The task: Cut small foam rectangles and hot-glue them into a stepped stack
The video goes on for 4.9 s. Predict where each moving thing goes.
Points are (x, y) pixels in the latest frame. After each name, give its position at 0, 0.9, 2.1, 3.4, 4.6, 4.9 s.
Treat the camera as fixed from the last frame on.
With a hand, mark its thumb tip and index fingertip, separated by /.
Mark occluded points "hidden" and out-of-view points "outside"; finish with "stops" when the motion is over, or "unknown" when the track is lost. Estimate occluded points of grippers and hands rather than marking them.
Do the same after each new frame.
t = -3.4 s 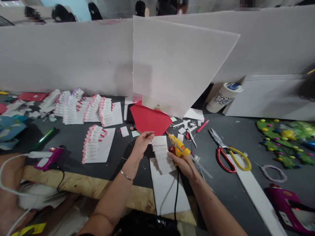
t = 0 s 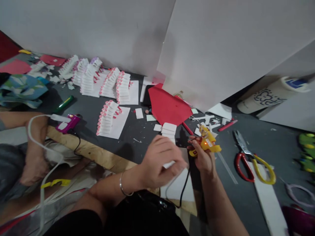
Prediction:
yellow hot glue gun: (207, 141) (203, 143) (202, 142) (199, 142) (202, 136) (205, 136)
left hand: (186, 162)/(184, 169) (160, 156)/(163, 156) stops
right hand: (193, 140)/(194, 140) (194, 146)/(190, 144) (197, 146)/(189, 144) (196, 147)/(187, 146) (200, 138)/(190, 138) (203, 137)/(194, 137)

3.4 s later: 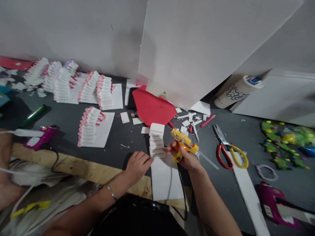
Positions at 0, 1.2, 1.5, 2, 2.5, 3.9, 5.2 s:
yellow hot glue gun: (184, 142) (186, 136) (188, 136) (184, 139) (185, 139) (181, 147) (172, 146)
small white foam rectangle: (137, 121) (137, 121) (137, 121) (137, 121) (138, 122) (154, 124) (160, 129)
left hand: (150, 161)/(153, 160) (150, 161)/(153, 161) (150, 161)/(153, 160) (152, 161)/(152, 163) (137, 127)/(138, 121) (153, 129)/(153, 119) (157, 129)/(153, 127)
right hand: (181, 147)/(173, 147) (184, 138)/(176, 139) (187, 137)/(179, 138) (181, 140)/(176, 140) (180, 140)/(175, 141) (175, 151)/(169, 150) (165, 150)/(163, 153)

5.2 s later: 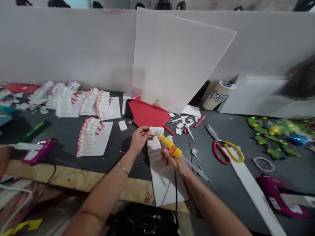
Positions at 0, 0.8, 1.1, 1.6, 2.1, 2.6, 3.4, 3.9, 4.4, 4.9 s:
yellow hot glue gun: (169, 146) (170, 146) (168, 147) (174, 142) (172, 141) (177, 140) (169, 149) (169, 150) (168, 150) (171, 148)
stepped white foam stack: (155, 148) (155, 148) (155, 148) (155, 148) (155, 148) (156, 143) (158, 141) stops
small white foam rectangle: (157, 131) (153, 130) (156, 130) (146, 125) (139, 128) stops
left hand: (153, 131)/(150, 130) (148, 129)/(146, 130) (151, 130)/(149, 131) (141, 126)/(140, 127) (147, 133)/(146, 138) (153, 135)/(148, 132) (156, 136)/(156, 134) (157, 138)/(157, 136) (157, 138)/(157, 135) (157, 136)/(156, 134)
right hand: (162, 150)/(162, 154) (163, 150)/(164, 156) (160, 152)/(163, 156) (165, 146)/(166, 150) (164, 144)/(163, 142) (169, 142)/(169, 140) (161, 152)/(163, 156) (159, 154)/(163, 157) (158, 155)/(163, 158) (162, 152)/(166, 160)

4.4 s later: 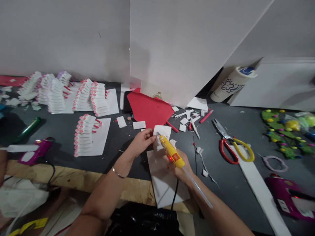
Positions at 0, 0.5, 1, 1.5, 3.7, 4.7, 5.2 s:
yellow hot glue gun: (171, 151) (174, 150) (177, 148) (173, 150) hidden (180, 138) (180, 138)
stepped white foam stack: (160, 140) (160, 140) (160, 140) (161, 141) hidden (173, 154) (174, 153)
small white foam rectangle: (139, 125) (139, 125) (139, 125) (139, 125) (153, 130) (161, 134) (160, 133)
left hand: (159, 139)/(159, 134) (158, 137)/(157, 132) (158, 136)/(156, 133) (159, 138)/(159, 134) (149, 128)/(148, 126) (157, 131)/(156, 132) (156, 129)/(154, 130)
right hand: (160, 157)/(165, 159) (164, 154)/(169, 162) (167, 152)/(171, 162) (163, 155)/(169, 165) unknown

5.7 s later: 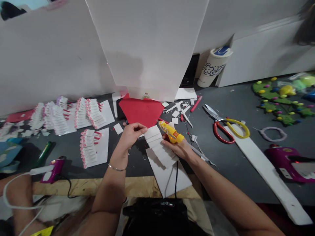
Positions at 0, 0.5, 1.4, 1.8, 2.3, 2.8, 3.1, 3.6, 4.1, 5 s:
stepped white foam stack: (161, 147) (161, 148) (160, 148) (160, 148) (160, 149) (159, 147) (157, 144) (154, 151) (154, 162) (154, 162)
small white foam rectangle: (152, 132) (152, 133) (151, 133) (151, 133) (151, 133) (152, 132) (154, 128) (151, 133) (149, 145) (149, 145)
left hand: (147, 130)/(146, 130) (148, 131)/(146, 131) (147, 130)/(146, 130) (147, 130)/(146, 131) (147, 131)/(146, 131) (146, 128)/(146, 127) (146, 129)/(149, 131) (152, 145)/(152, 143) (144, 153)/(144, 156) (135, 133)/(133, 130)
right hand: (161, 142)/(162, 139) (161, 142)/(162, 140) (161, 142)/(162, 140) (160, 142)/(162, 141) (160, 143)/(161, 141) (161, 142)/(162, 139) (162, 140)/(164, 137) (167, 134)/(168, 133) (169, 134)/(168, 131) (167, 134)/(165, 136)

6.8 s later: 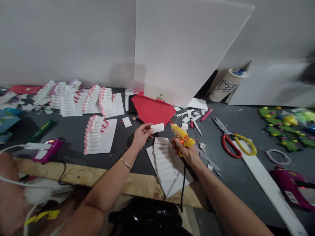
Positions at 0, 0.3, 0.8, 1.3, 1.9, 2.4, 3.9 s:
yellow hot glue gun: (183, 137) (179, 142) (182, 138) (182, 135) (186, 134) (186, 134) (177, 137)
stepped white foam stack: (164, 159) (164, 159) (164, 159) (164, 159) (164, 159) (164, 159) (162, 150)
small white foam rectangle: (161, 140) (161, 140) (161, 140) (161, 140) (161, 140) (161, 140) (153, 127)
small white foam rectangle: (157, 128) (159, 128) (158, 127) (158, 130) (159, 127) (159, 128) (160, 142)
left hand: (154, 130)/(153, 126) (155, 132)/(153, 126) (154, 130)/(152, 126) (154, 131)/(153, 128) (154, 128)/(153, 126) (154, 129)/(153, 126) (162, 144)/(165, 139)
right hand: (175, 139)/(172, 143) (171, 145)/(171, 149) (175, 141)/(173, 145) (171, 141)/(173, 144) (176, 138)/(178, 139) (175, 138)/(177, 139) (167, 149)/(170, 142)

